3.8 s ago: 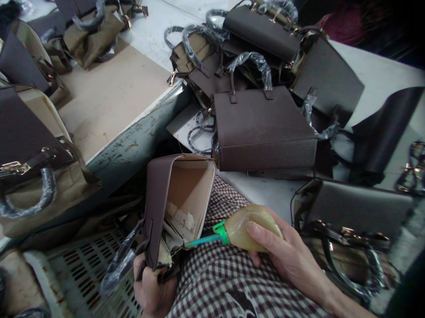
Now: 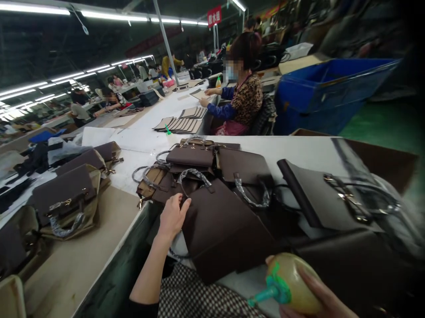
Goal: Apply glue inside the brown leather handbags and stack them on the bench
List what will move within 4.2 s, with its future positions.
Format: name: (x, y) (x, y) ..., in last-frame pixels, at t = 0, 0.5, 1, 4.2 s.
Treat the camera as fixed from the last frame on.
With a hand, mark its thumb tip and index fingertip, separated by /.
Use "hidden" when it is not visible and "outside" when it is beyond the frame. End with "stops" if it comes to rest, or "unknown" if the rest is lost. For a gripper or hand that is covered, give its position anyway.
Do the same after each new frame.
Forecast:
glue squeeze bottle with green nozzle: hidden (349, 302) outside outside
brown leather handbag: (222, 230) (226, 240) outside outside
left hand: (188, 199)/(183, 196) (202, 213)/(192, 210) unknown

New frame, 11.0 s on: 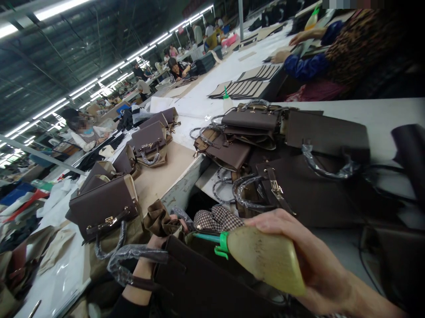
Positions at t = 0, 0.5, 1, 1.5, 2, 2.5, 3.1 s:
glue squeeze bottle with green nozzle: (262, 256) (290, 236) (266, 220) (250, 214) (265, 229) (277, 246) (284, 253)
brown leather handbag: hidden (207, 283) (201, 277) (201, 275) (201, 274) (200, 276) (199, 279)
right hand: (275, 272)/(261, 230) (283, 245)/(282, 207) (264, 233)/(260, 201) (247, 228)/(242, 199) (263, 244)/(252, 213) (277, 263)/(261, 232) (287, 269)/(268, 238)

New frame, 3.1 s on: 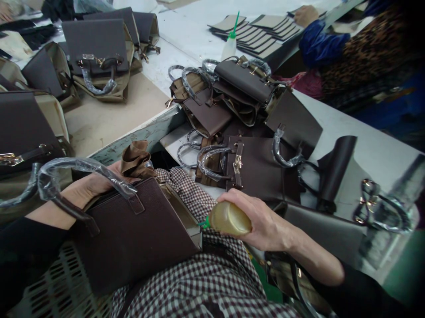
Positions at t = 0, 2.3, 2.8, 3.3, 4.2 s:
glue squeeze bottle with green nozzle: (228, 219) (225, 197) (217, 195) (221, 197) (219, 216)
brown leather handbag: (136, 234) (149, 242) (149, 243) (149, 244) (136, 255)
left hand: (141, 179)/(145, 166) (120, 265)/(126, 259) unknown
right hand: (225, 231)/(219, 206) (218, 203)/(224, 183) (210, 203)/(213, 184) (214, 206)/(218, 185) (211, 223)/(214, 203)

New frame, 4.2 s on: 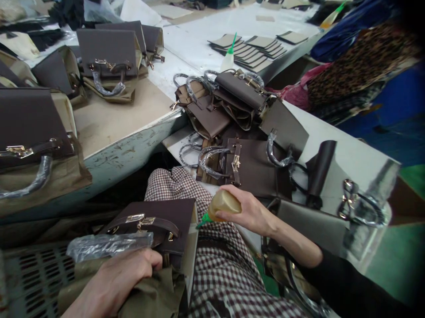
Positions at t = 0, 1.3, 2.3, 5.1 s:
glue squeeze bottle with green nozzle: (222, 206) (238, 238) (242, 215) (226, 214)
brown leather handbag: (153, 234) (157, 238) (156, 228) (154, 207)
left hand: (147, 291)/(153, 292) (145, 280)/(148, 286) (140, 263)/(135, 267) (136, 213)/(126, 193)
right hand: (216, 212)/(217, 195) (234, 232)/(225, 229) (241, 212)/(233, 210) (237, 196)/(209, 199)

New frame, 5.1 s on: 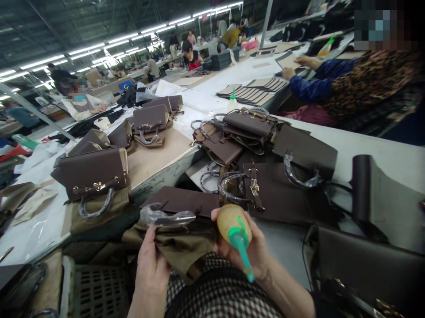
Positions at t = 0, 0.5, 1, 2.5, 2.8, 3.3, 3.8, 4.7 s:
glue squeeze bottle with green nozzle: (234, 226) (229, 204) (224, 199) (232, 194) (228, 189) (241, 179) (215, 173) (217, 190)
brown leather handbag: (181, 221) (177, 220) (180, 208) (182, 205) (181, 205) (183, 202) (183, 207) (165, 243)
left hand: (168, 228)/(161, 212) (143, 253)/(90, 237) (172, 222)/(183, 218) (188, 220)/(196, 204) (188, 211)/(199, 202) (198, 204)/(206, 199) (199, 216)/(204, 213) (140, 200)/(148, 200)
right hand: (240, 211)/(221, 215) (230, 190)/(216, 196) (227, 187)/(212, 194) (235, 183)/(217, 188) (232, 179)/(213, 182) (246, 164)/(222, 170) (214, 159)/(202, 169) (212, 197)/(216, 174)

